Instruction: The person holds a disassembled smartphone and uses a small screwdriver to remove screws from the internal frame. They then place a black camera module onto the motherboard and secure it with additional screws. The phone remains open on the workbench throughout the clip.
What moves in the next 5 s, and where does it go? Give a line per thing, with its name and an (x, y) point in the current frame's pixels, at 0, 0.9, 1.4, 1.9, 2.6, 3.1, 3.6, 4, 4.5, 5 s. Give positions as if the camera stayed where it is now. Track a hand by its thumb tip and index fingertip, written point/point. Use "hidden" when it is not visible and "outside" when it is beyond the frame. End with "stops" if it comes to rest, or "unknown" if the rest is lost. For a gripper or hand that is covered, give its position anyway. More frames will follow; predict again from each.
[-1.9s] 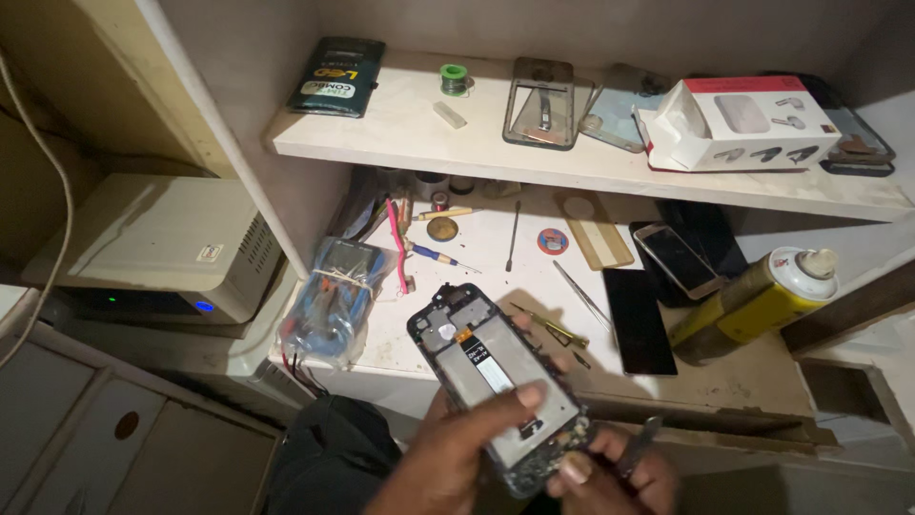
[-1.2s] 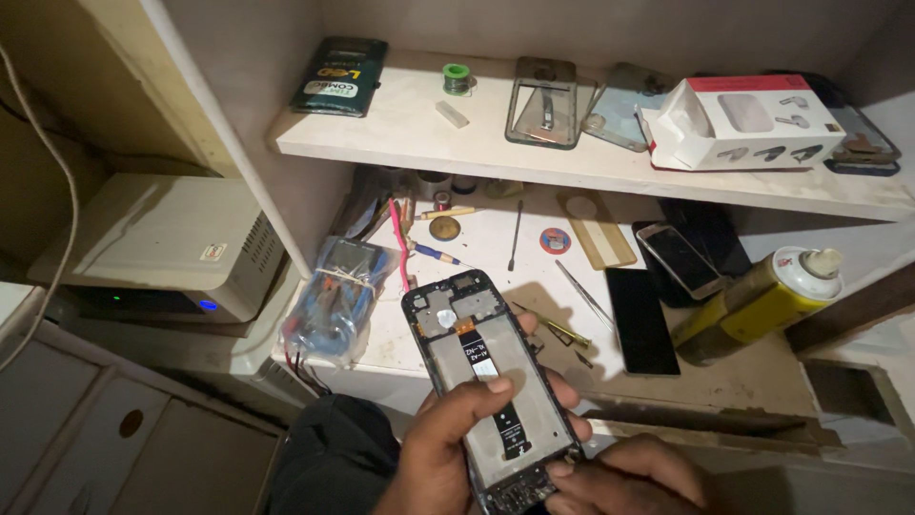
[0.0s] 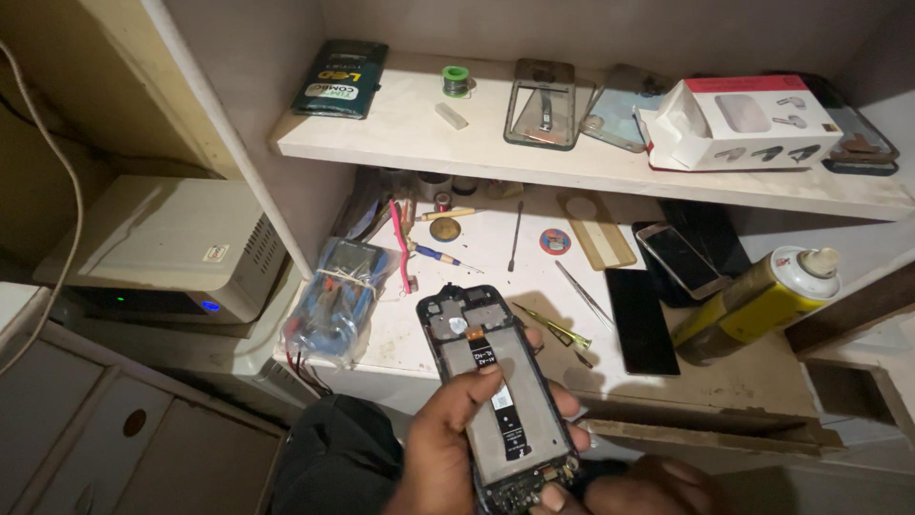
disassembled smartphone frame: (496, 401) (494, 405) (489, 404) (483, 408) (485, 412) (483, 410) (485, 412) (482, 412) (490, 408) (489, 438)
flat metal pry tool: hidden hidden hidden (565, 430) (560, 434) (560, 433) (563, 431) (562, 432) (574, 460) (564, 493)
left hand: (488, 370)/(537, 335) (488, 379)/(526, 377) (484, 380)/(526, 380) (482, 385)/(523, 393) (483, 398)/(530, 413) (484, 401)/(529, 411) (481, 405)/(520, 405) (485, 413)/(532, 410) (493, 416)/(522, 404) (489, 394)/(495, 388)
right hand: (558, 499)/(566, 484) (537, 500)/(540, 467) (526, 501)/(529, 468) (525, 501)/(516, 477) (518, 492)/(515, 475) (526, 486)/(524, 473) (530, 493)/(523, 473) (532, 500)/(539, 461) (526, 456)/(519, 461) (525, 487)/(523, 490)

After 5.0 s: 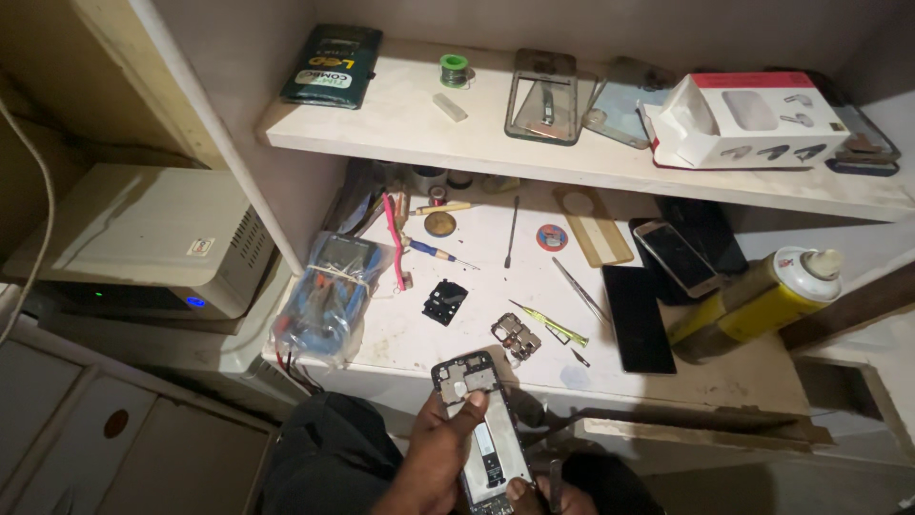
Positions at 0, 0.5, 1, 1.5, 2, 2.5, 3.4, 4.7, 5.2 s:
disassembled smartphone frame: (482, 433) (493, 422) (500, 406) (505, 410) (503, 408) (505, 411) (473, 375) (479, 357) (483, 356)
phone motherboard with metal shields: (516, 336) (516, 336) (516, 336) (516, 336) (516, 336) (516, 336) (516, 336) (519, 336) (539, 310)
flat metal pry tool: (555, 486) (570, 483) (605, 457) (608, 459) (603, 463) (604, 468) (588, 432) hidden hidden
left hand: (482, 391)/(488, 385) (498, 393)/(500, 385) (486, 394)/(488, 364) (502, 413)/(499, 398) (500, 408)/(499, 388) (503, 410)/(498, 386) (467, 361)/(465, 349) (474, 335)/(474, 334) (479, 338)/(478, 333)
right hand: (516, 481)/(514, 483) (526, 468)/(526, 474) (561, 442)/(552, 460) (562, 446)/(554, 461) (554, 459)/(551, 462) (552, 463)/(548, 467) (570, 446)/(566, 422) (536, 347)/(506, 309) (555, 316)/(556, 304)

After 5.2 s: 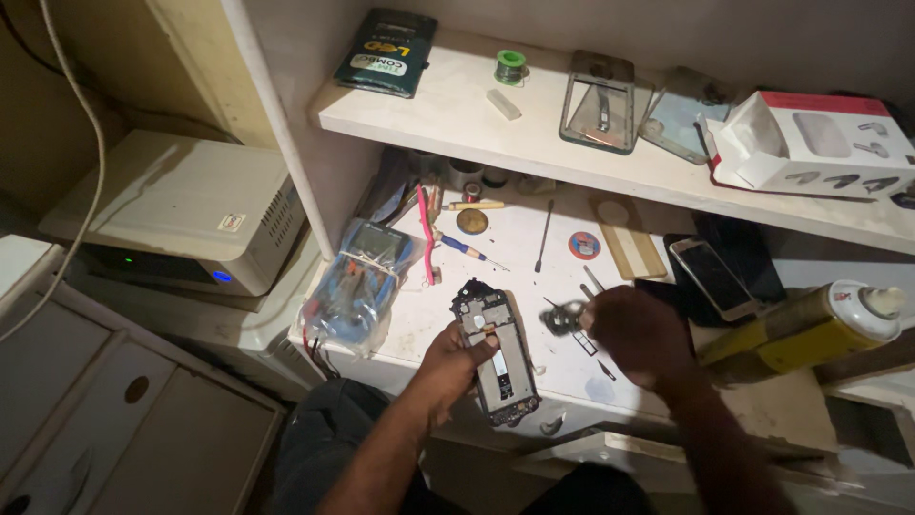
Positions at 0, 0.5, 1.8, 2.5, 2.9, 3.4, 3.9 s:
phone motherboard with metal shields: (566, 318) (525, 314) (496, 321) stops
left hand: (496, 338)/(495, 334) (499, 350)/(499, 333) (508, 371)/(503, 340) stops
right hand: (577, 324)/(579, 312) (543, 330)/(543, 305) (520, 317)/(511, 304) (524, 317)/(511, 308) (524, 316)/(515, 310) (521, 315)/(511, 306) (522, 322)/(509, 304)

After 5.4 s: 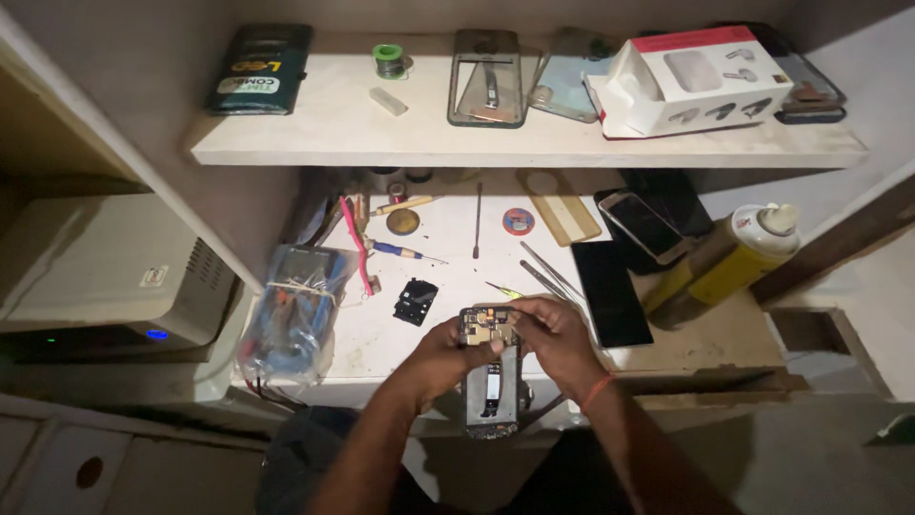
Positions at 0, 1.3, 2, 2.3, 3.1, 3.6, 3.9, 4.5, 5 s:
disassembled smartphone frame: (490, 372) (501, 371) (504, 382) (504, 380) (504, 373) (505, 379) (509, 377) (510, 396) (511, 396)
phone motherboard with metal shields: (488, 326) (501, 328) (507, 341) (508, 340) (508, 332) (512, 341) (514, 338) (524, 355) (520, 356)
left hand: (498, 349)/(499, 338) (499, 339)/(505, 332) (505, 353)/(513, 334) (506, 353)/(512, 334) (495, 347)/(506, 334) (497, 347)/(506, 334) (501, 347)/(511, 341) (509, 375)/(520, 354) (518, 380)/(527, 347)
right hand: (513, 319)/(507, 312) (507, 315)/(502, 316) (499, 333)/(499, 330) (499, 335)/(501, 331) (521, 329)/(516, 326) (527, 334)/(524, 331) (525, 325)/(522, 325) (512, 332)/(511, 336) (510, 327)/(513, 336)

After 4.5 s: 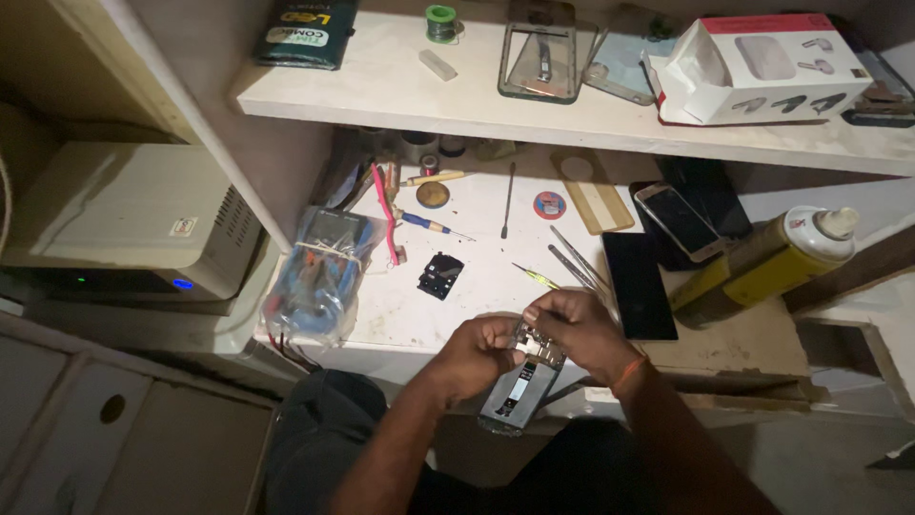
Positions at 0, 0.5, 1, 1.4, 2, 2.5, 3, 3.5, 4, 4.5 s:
disassembled smartphone frame: (520, 379) (521, 380) (521, 373) (524, 373) (522, 373) (522, 373) (521, 375) (511, 355) (509, 361) (508, 365)
phone motherboard with metal shields: (538, 340) (534, 341) (541, 338) (544, 341) (543, 343) (545, 343) (542, 345) (519, 310) (520, 316) (518, 319)
left hand: (521, 359)/(533, 339) (531, 365)/(543, 333) (532, 345)/(536, 352) (534, 353)/(542, 344) (528, 359)/(532, 352) (532, 354)/(539, 350) (525, 358)/(532, 354) (515, 342)/(523, 331) (504, 348)/(516, 340) (506, 343)/(520, 332)
right hand: (529, 317)/(527, 321) (526, 312)/(529, 321) (534, 309)/(530, 312) (540, 319)/(531, 314) (538, 325)/(530, 324) (534, 327)/(529, 327) (529, 332)/(524, 326) (532, 343)/(538, 303) (535, 343)/(538, 305) (536, 345)/(537, 316)

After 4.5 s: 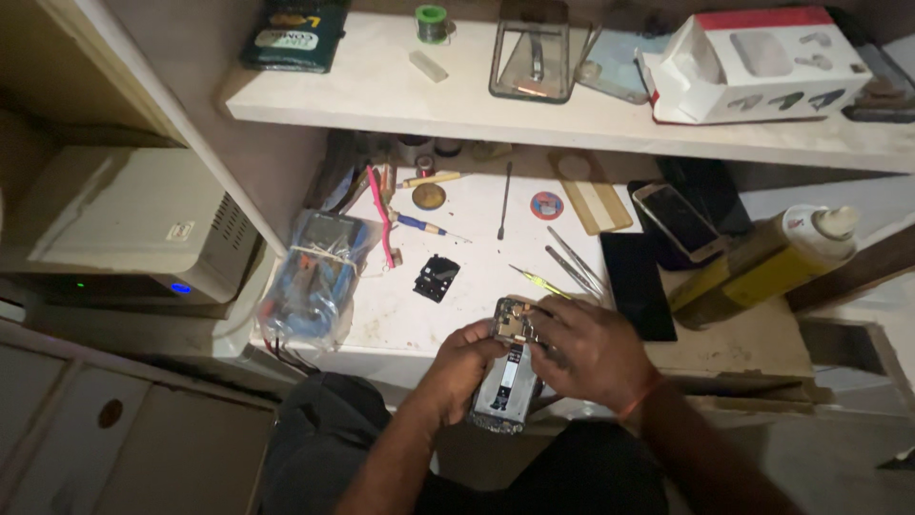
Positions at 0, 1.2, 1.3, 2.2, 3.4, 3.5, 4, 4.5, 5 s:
disassembled smartphone frame: (508, 366) (506, 369) (506, 369) (515, 373) (524, 379) (524, 379) (522, 384) (522, 369) (523, 375)
phone motherboard with metal shields: (518, 320) (517, 323) (517, 323) (526, 330) (538, 341) (540, 342) (541, 348) (529, 329) (526, 335)
left hand: (506, 345)/(520, 333) (495, 327)/(516, 329) (495, 329)/(515, 330) (504, 334)/(524, 338) (521, 350)/(535, 348) (524, 350)/(538, 349) (526, 354)/(538, 355) (512, 339)/(525, 335) (509, 329)/(527, 330)
right hand: (535, 347)/(536, 317) (534, 354)/(538, 327) (533, 351)/(536, 328) (539, 348)/(541, 327) (528, 325)/(526, 326) (529, 327)/(525, 325) (526, 329)/(520, 333) (543, 317)/(528, 321) (539, 317)/(532, 323)

